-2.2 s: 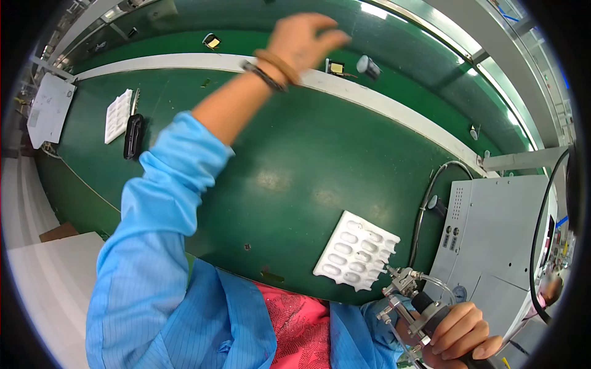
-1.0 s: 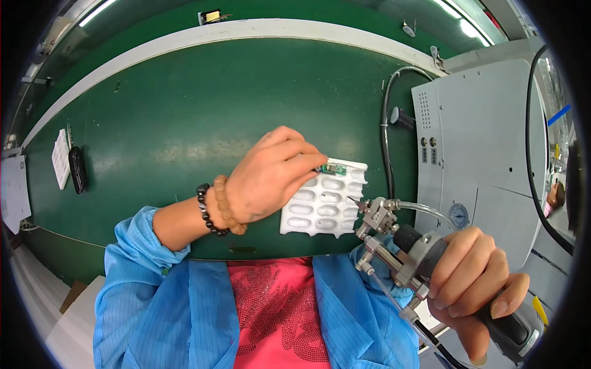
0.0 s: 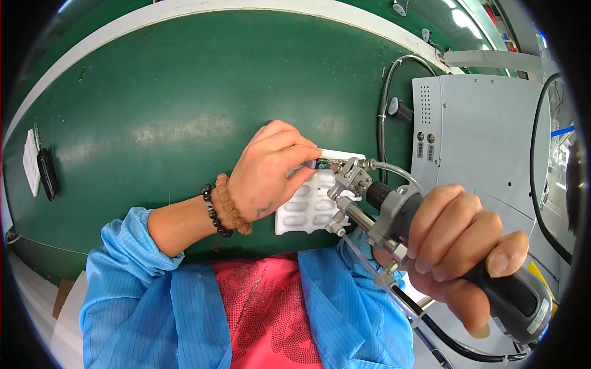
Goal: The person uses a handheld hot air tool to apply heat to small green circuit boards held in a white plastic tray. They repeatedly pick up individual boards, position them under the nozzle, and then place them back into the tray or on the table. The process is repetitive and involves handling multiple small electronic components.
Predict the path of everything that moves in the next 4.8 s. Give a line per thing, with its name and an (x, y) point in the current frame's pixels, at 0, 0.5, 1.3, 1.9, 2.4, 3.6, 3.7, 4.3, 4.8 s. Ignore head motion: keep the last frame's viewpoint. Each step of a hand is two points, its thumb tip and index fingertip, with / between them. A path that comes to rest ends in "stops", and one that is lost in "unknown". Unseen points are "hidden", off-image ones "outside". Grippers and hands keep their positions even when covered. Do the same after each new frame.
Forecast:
handheld power tool with metal nozzle and hoses: (425, 229) (415, 219) (445, 275) (448, 278) (443, 273) (423, 235) (445, 263) (456, 276) (461, 272)
small circuit board module: (321, 164) (320, 164) outside hidden hidden hidden hidden hidden hidden
small circuit board module: outside outside outside outside (329, 163) (323, 165) (329, 166) (280, 0) outside
small circuit board module: (400, 7) (400, 7) (400, 7) (400, 7) (400, 7) (400, 7) (400, 7) (400, 7) outside
left hand: (308, 170)/(317, 154) (307, 171)/(314, 156) outside outside (306, 168)/(319, 150) (309, 172)/(321, 154) (313, 172)/(322, 154) outside outside
right hand: (455, 347)/(498, 272) (463, 331)/(489, 257) (473, 351)/(495, 314) (463, 354)/(491, 311) (464, 358)/(489, 322) (457, 331)/(491, 263) (468, 350)/(497, 303) (460, 341)/(483, 300) (463, 347)/(488, 306)

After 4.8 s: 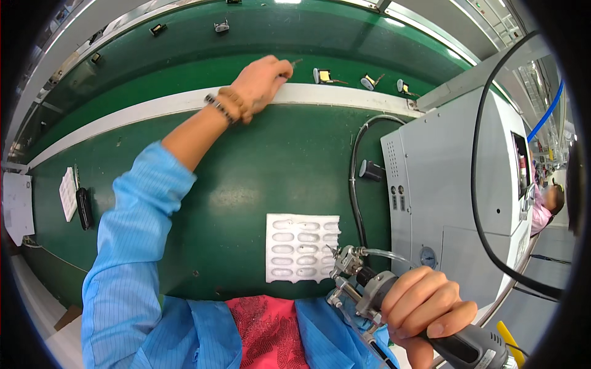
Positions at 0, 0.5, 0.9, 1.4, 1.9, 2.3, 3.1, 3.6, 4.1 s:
handheld power tool with metal nozzle and hoses: (397, 300) (385, 309) (357, 285) (334, 254) (326, 234) (392, 286) (395, 292) (388, 291) (354, 267)
small circuit board module: (284, 70) (304, 234) (297, 228) (291, 222) (291, 220) (294, 219) hidden hidden hidden
small circuit board module: (322, 76) (322, 76) (322, 76) (322, 76) (322, 76) (322, 76) (261, 69) (301, 203) (304, 226)
left hand: (282, 79)/(286, 73) (296, 235)/(306, 221) (293, 234)/(299, 216) (292, 232)/(297, 213) (291, 232)/(296, 214) (293, 231)/(295, 213) (262, 76)/(261, 64) (288, 213)/(293, 197) (298, 235)/(300, 218)
right hand: outside/(439, 334) outside/(428, 341) outside/(409, 317) (364, 358)/(384, 274) (358, 324)/(374, 246) outside/(466, 327) outside/(437, 317) (406, 366)/(434, 324) (383, 368)/(408, 294)

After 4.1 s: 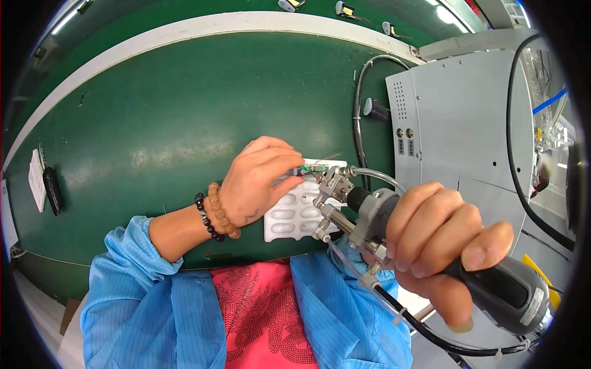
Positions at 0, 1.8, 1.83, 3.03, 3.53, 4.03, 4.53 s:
handheld power tool with metal nozzle and hoses: (406, 226) (432, 267) (433, 268) (434, 263) (401, 232) (396, 221) (389, 209)
small circuit board module: (307, 171) outside outside hidden hidden hidden hidden
small circuit board module: (290, 4) (290, 4) (290, 4) (321, 178) (309, 176) (302, 174) (301, 174)
left hand: (297, 181)/(301, 161) (156, 0)/outside outside (298, 179)/(312, 162) (299, 187)/(305, 168) stops
right hand: (444, 340)/(478, 260) (462, 334)/(479, 284) (461, 335)/(480, 284) (451, 344)/(478, 294) (435, 336)/(464, 260) unknown

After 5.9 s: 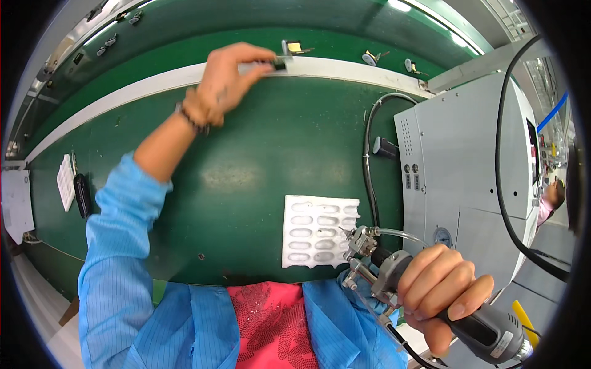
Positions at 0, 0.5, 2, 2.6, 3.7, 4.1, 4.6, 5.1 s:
handheld power tool with metal nozzle and hoses: (414, 281) (417, 293) (369, 236) (424, 290) (447, 287) (465, 283) (442, 295) (415, 275)
small circuit board module: (272, 65) (326, 212) (306, 205) (252, 102) outside hidden hidden hidden
small circuit board module: (293, 47) (293, 47) (293, 47) (293, 47) (326, 201) (328, 212) (328, 226) (321, 208)
left hand: (271, 70)/(272, 57) (313, 215)/(319, 199) (313, 219)/(319, 201) (271, 113)/(266, 95) (314, 196)/(318, 178) (308, 199)/(313, 184) (314, 216)/(323, 203) (309, 211)/(316, 197)
right hand: (429, 361)/(457, 314) outside/(462, 328) (408, 329)/(432, 252) outside/(483, 326) (468, 331)/(484, 275) (488, 300)/(496, 251) (477, 354)/(501, 289) (449, 368)/(479, 306)

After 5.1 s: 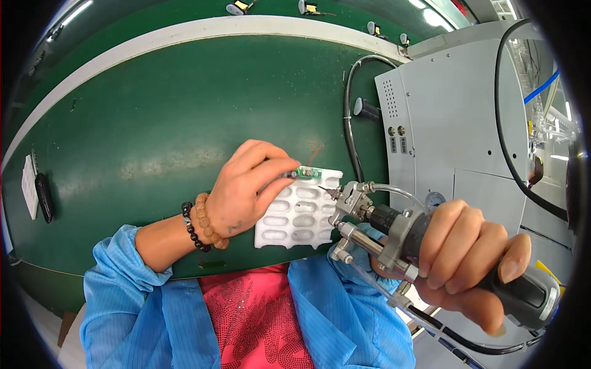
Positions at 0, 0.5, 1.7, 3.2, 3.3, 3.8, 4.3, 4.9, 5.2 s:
handheld power tool with metal nozzle and hoses: (429, 244) (410, 230) (375, 214) (430, 251) (429, 249) (431, 251) (423, 257) (399, 237) (388, 222)
small circuit board module: (303, 173) (305, 178) (293, 182) (82, 40) stops
small circuit board module: (238, 7) hidden hidden (168, 19) (164, 17) (290, 147) (308, 180) (309, 186) (303, 186)
left hand: (285, 182)/(293, 164) (290, 194)/(297, 175) (290, 194)/(296, 178) (168, 29)/(165, 16) (166, 27)/(161, 14) (270, 153)/(277, 136) (294, 189)/(300, 174) (296, 197)/(302, 177) (296, 197)/(302, 177)
right hand: (479, 342)/(507, 272) (469, 341)/(496, 260) (426, 330)/(451, 235) (469, 329)/(488, 272) (469, 330)/(489, 272) (466, 347)/(495, 287) (460, 352)/(490, 294) (450, 345)/(480, 274) (449, 340)/(477, 257)

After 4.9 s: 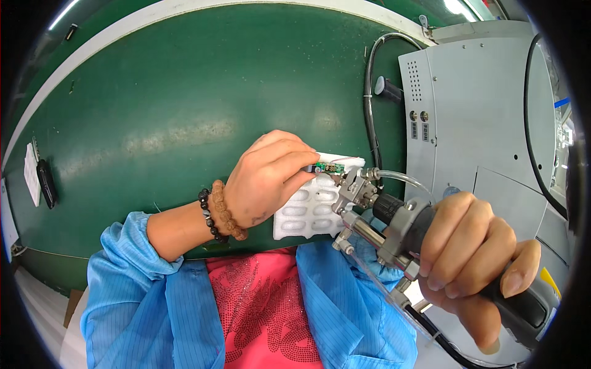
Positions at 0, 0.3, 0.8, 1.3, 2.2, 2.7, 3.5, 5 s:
handheld power tool with metal nozzle and hoses: (427, 235) (419, 218) (394, 196) (468, 286) (454, 256) (454, 260) (431, 222) (461, 264)
small circuit board module: outside outside outside outside outside (323, 164) (322, 171) hidden
left hand: (307, 178)/(315, 158) (307, 178)/(315, 158) (305, 176)/(312, 158) (309, 178)/(315, 154) outside (310, 174)/(320, 157) (311, 181)/(318, 161) outside
right hand: (465, 360)/(510, 288) (467, 357)/(515, 272) (456, 344)/(491, 240) outside/(520, 329) (474, 349)/(505, 296) (472, 363)/(510, 307) (459, 342)/(497, 263) (478, 350)/(507, 305)

